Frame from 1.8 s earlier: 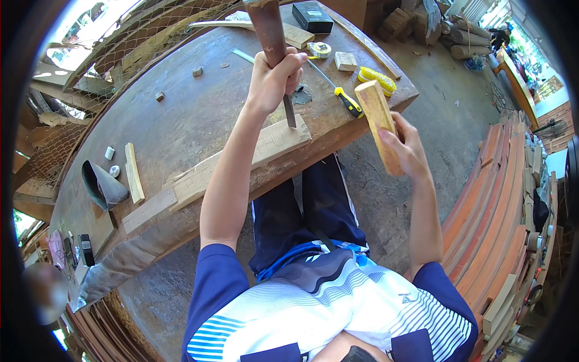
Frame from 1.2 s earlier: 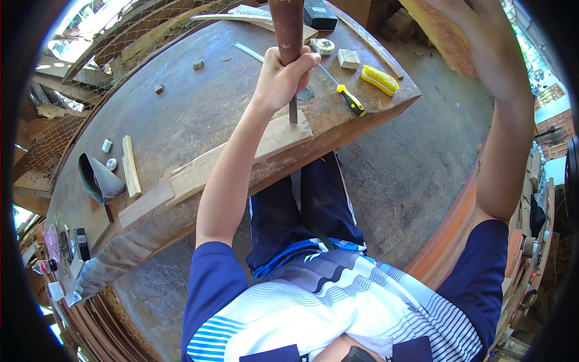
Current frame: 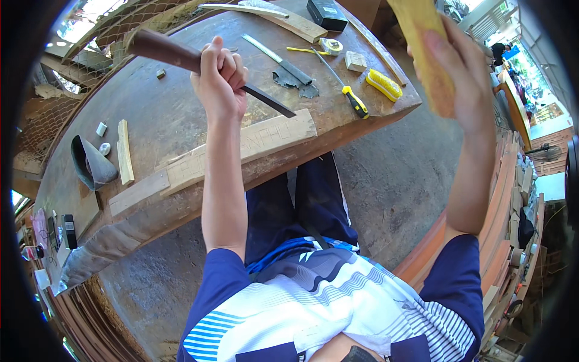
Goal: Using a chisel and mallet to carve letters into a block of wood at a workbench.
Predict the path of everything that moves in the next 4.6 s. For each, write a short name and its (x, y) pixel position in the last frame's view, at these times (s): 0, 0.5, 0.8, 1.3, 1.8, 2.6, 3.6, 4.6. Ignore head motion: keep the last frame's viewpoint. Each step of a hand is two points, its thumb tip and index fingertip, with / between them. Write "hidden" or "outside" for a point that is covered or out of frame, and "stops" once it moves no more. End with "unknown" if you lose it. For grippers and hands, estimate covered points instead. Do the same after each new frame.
chisel with brown wooden handle: (208, 67) (270, 52) (281, 51) (305, 50) (300, 49) (317, 52) (296, 54) (297, 55)
yellowish wooden mallet block: (427, 50) (424, 79) (425, 82) (463, 87) (467, 83) (475, 76) (450, 65) (457, 68)
left hand: (219, 39)/(216, 70) (293, 34)/(284, 56) (306, 36)/(297, 54) (327, 43)/(315, 63) (326, 44)/(313, 66) (339, 49)/(326, 67) (319, 42)/(311, 66) (322, 44)/(314, 68)
right hand: (434, 34)/(412, 21) (429, 80)/(420, 56) (433, 84)/(423, 57) (461, 39)/(446, 18) unknown

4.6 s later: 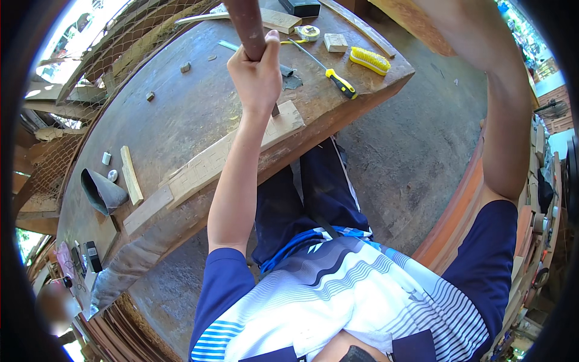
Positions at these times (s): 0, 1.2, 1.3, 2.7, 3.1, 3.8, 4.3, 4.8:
chisel with brown wooden handle: (257, 52) (252, 58) (260, 55) (217, 76) (213, 82) (210, 88) (210, 86) (219, 71)
yellowish wooden mallet block: (409, 18) outside outside (380, 147) (375, 150) stops
left hand: (279, 35)/(277, 61) (279, 37)/(278, 63) (278, 38)/(276, 63) (227, 56)/(229, 62) (226, 72)/(215, 87) (215, 70)/(209, 88) (215, 68)/(208, 87) (228, 51)/(217, 71)

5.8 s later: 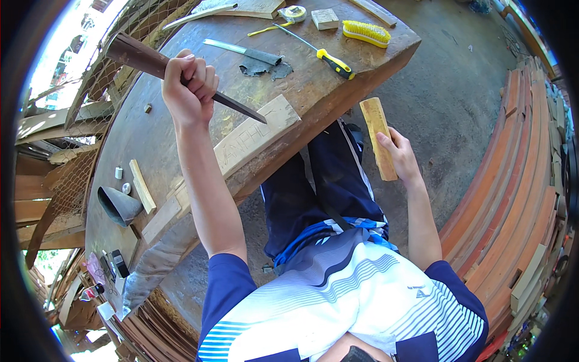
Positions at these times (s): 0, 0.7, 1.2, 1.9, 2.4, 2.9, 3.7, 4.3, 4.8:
chisel with brown wooden handle: (189, 75) (192, 70) (193, 68) (206, 61) (209, 58) (197, 66) (181, 128) (183, 105) (204, 82)
yellowish wooden mallet block: (379, 139) (376, 140) (374, 140) (291, 11) (129, 3) outside (377, 113) (376, 121) (347, 42)

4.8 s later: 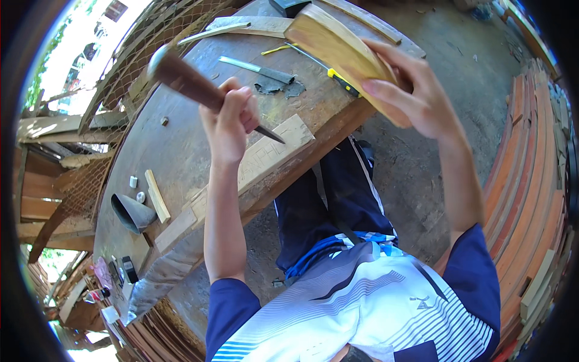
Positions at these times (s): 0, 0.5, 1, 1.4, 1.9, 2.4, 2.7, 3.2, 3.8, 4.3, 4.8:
chisel with brown wooden handle: (221, 101) (246, 81) (271, 66) (302, 54) (269, 55) (296, 63) (278, 65) (255, 66) (257, 92) (239, 93) (243, 88)
yellowish wooden mallet block: (348, 63) outside outside outside outside outside outside outside outside outside outside
left hand: (243, 89)/(232, 111) (263, 70)/(265, 89) (289, 65)/(290, 79) (322, 53)/(319, 54) (295, 44)/(297, 56) (326, 57)/(325, 60) (305, 55)/(309, 61) (274, 52)/(283, 61) (278, 87)/(276, 100) (258, 84)/(259, 98) (263, 76)/(262, 96)
right hand: (363, 92)/(357, 53) outside outside outside outside outside outside outside (291, 24)/outside (269, 51)/outside outside

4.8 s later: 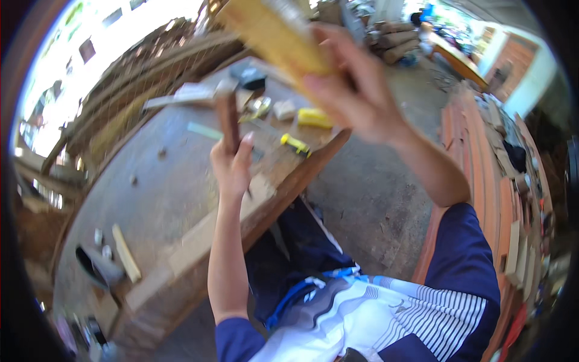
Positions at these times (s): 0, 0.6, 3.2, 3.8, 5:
chisel with brown wooden handle: (233, 145) (254, 128) (216, 174) (184, 209) (226, 152)
yellowish wooden mallet block: (282, 45) (339, 59) hidden (301, 209) (307, 199)
left hand: (249, 136)/(246, 152) (274, 126)/(272, 129) (208, 144)/(214, 160) (171, 201)/(175, 214) (238, 147)/(225, 158)
right hand: (304, 84)/(305, 36) (349, 70)/(333, 49) unknown

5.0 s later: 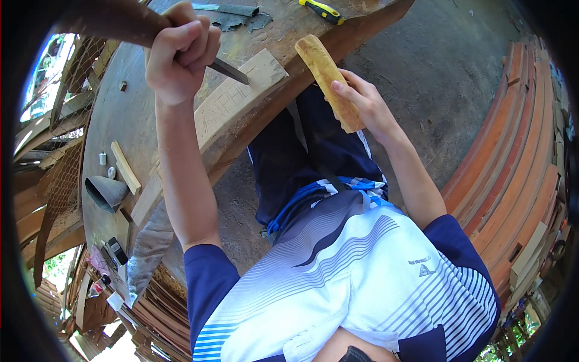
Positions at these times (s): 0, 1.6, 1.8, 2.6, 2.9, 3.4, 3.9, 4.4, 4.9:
chisel with brown wooden handle: (167, 36) outside outside (222, 12) (187, 35) (145, 185) (146, 136) (149, 118) (146, 93)
yellowish wooden mallet block: (330, 83) hidden hidden hidden hidden (332, 111) (321, 96) (321, 96) (326, 99)
left hand: (184, 22)/(171, 44) outside outside/(263, 0) outside/(248, 19) (212, 11)/(215, 41) (126, 190)/(144, 196) (132, 125)/(144, 141) (134, 106)/(143, 126) (136, 79)/(139, 103)

